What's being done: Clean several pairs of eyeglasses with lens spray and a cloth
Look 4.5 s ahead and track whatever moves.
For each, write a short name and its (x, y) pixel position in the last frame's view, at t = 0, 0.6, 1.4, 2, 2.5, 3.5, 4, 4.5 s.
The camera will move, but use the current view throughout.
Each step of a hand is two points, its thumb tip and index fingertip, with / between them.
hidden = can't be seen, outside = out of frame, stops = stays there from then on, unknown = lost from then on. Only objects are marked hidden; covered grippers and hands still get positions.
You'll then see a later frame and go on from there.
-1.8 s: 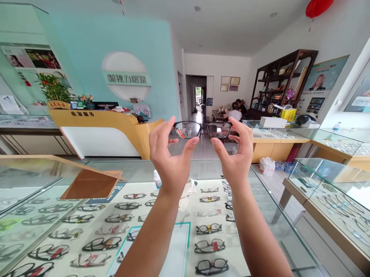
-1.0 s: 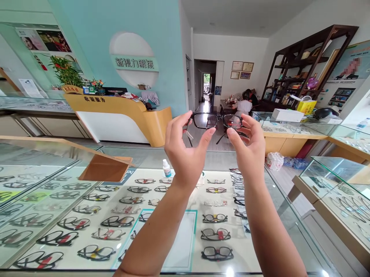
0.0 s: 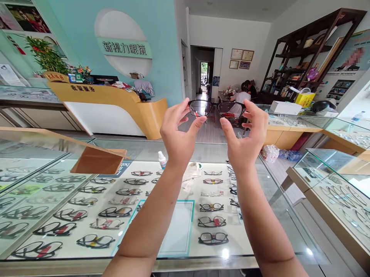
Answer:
black-framed eyeglasses: (216, 109) (213, 110) (216, 111) (213, 111) (212, 113) (217, 112) (217, 111) (206, 118)
left hand: (206, 117)/(191, 98) (206, 119)/(187, 102) (206, 117)/(192, 104) (206, 119)/(191, 103) (207, 119)/(189, 103) (208, 119)/(196, 107) (207, 119)/(194, 106) (203, 125)/(182, 106)
right hand: (225, 120)/(244, 97) (222, 121)/(235, 103) (224, 119)/(239, 101) (223, 121)/(235, 104) (221, 122)/(228, 109) (225, 120)/(240, 100) (225, 120)/(239, 100) (217, 131)/(237, 103)

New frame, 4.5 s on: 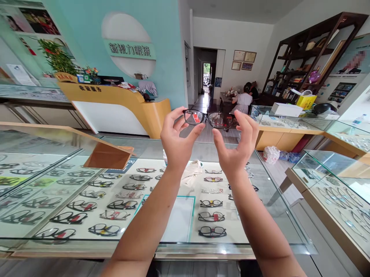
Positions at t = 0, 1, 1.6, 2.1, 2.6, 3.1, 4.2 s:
black-framed eyeglasses: (208, 119) (206, 159) (207, 161) (210, 164) (212, 165) (208, 166) (208, 165)
left hand: (205, 124)/(187, 107) (203, 164)/(192, 154) (203, 164)/(193, 153) (207, 167)/(199, 155) (209, 170)/(203, 157) (210, 173)/(204, 158) (208, 166)/(206, 168)
right hand: (216, 130)/(234, 106) (223, 161)/(222, 155) (222, 161)/(219, 157) (217, 167)/(215, 164) (215, 169)/(213, 169) (213, 171)/(214, 172) (213, 170)/(211, 168)

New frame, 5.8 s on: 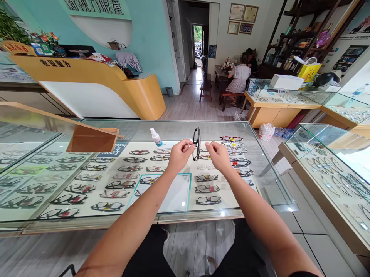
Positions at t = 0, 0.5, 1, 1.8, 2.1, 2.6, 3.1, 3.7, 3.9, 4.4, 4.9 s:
black-framed eyeglasses: (197, 144) (223, 142) (240, 154) (237, 156) stops
thin clear-framed eyeglasses: (236, 152) (236, 152) (236, 152) (235, 149) (234, 146) (199, 141) (198, 144) (201, 147) (201, 148) (202, 149) (199, 147)
left hand: (195, 145)/(193, 147) (218, 142)/(217, 143) (236, 152)/(235, 154) (235, 149)/(234, 150) (238, 143)/(236, 145) (205, 140)/(202, 142) (193, 144)/(193, 145) (197, 147)/(196, 148) (198, 149)/(197, 149) (198, 148)/(198, 150) (195, 146)/(194, 147)
right hand: (206, 144)/(213, 154) (199, 152)/(207, 166) (191, 155)/(202, 166) (190, 155)/(203, 167) (192, 157)/(201, 165) (216, 144)/(212, 145) (200, 150)/(204, 151) (199, 151)/(204, 145) (198, 152)/(203, 146) (199, 153)/(204, 147) (206, 152)/(206, 144)

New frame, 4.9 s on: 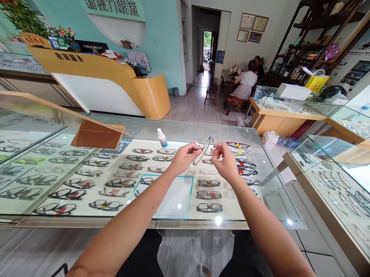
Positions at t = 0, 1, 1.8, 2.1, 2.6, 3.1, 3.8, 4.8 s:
thin clear-framed eyeglasses: (204, 151) (206, 154) (199, 148) (196, 142) (196, 145) (205, 149) (211, 151) (211, 150)
small white lens spray bottle: (162, 138) (162, 138) (162, 138) (162, 138) (162, 138) (162, 138) (161, 137) (174, 145)
left hand: (203, 151)/(201, 151) (208, 154)/(205, 156) (197, 144)/(195, 146) (193, 142)/(190, 144) (197, 144)/(195, 145) (204, 151)/(202, 151) (167, 135)/(155, 129) (164, 127)/(175, 152)
right hand: (214, 157)/(214, 149) (209, 153)/(209, 155) (214, 149)/(217, 154) (215, 147)/(219, 153) (204, 164)/(209, 162) (205, 158)/(206, 151) (208, 157)/(203, 153) (210, 155)/(204, 155)

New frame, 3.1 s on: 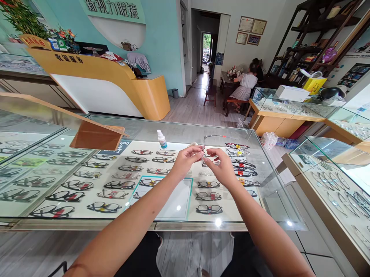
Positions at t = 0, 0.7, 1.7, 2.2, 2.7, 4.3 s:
thin clear-framed eyeglasses: (205, 150) (211, 152) (211, 151) (203, 154) (208, 153) (215, 150)
small white lens spray bottle: (162, 139) (160, 139) (173, 146) (191, 153) (194, 153) (161, 139)
left hand: (204, 153)/(202, 152) (167, 136)/(155, 130) (164, 129)/(175, 153) (194, 145)/(191, 162) (197, 148)/(193, 165) (169, 136)/(166, 137)
right hand: (205, 159)/(206, 153) (207, 158)/(203, 154) (210, 156)/(204, 156) (203, 162)/(196, 163) (210, 155)/(201, 155) (214, 152)/(207, 152)

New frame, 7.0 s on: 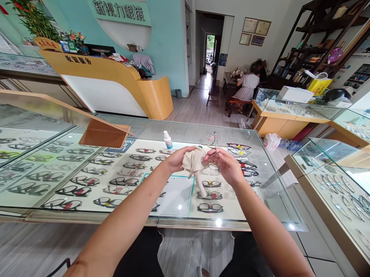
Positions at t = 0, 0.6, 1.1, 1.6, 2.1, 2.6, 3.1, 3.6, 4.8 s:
thin clear-framed eyeglasses: (212, 151) (206, 156) (225, 143) (228, 144) (228, 144) (219, 146) (207, 155) (205, 155) (204, 156)
cream cleaning cloth: (195, 163) (194, 161) (208, 161) (209, 151) (208, 150) (201, 151) (196, 147) (194, 149) (198, 145)
left hand: (196, 149)/(199, 153) (195, 142)/(202, 156) (201, 152)/(194, 160) (216, 160)/(218, 156) (206, 150)/(208, 149) (196, 141)/(197, 144) (198, 144)/(198, 148) (201, 144)/(193, 152) (204, 145)/(203, 150)
right hand: (218, 153)/(209, 155) (214, 158)/(205, 163) (229, 145)/(222, 144) (233, 144)/(226, 142) (232, 144)/(225, 142) (223, 149)/(216, 148) (210, 156)/(203, 158) (207, 158)/(199, 161) (207, 159)/(199, 162)

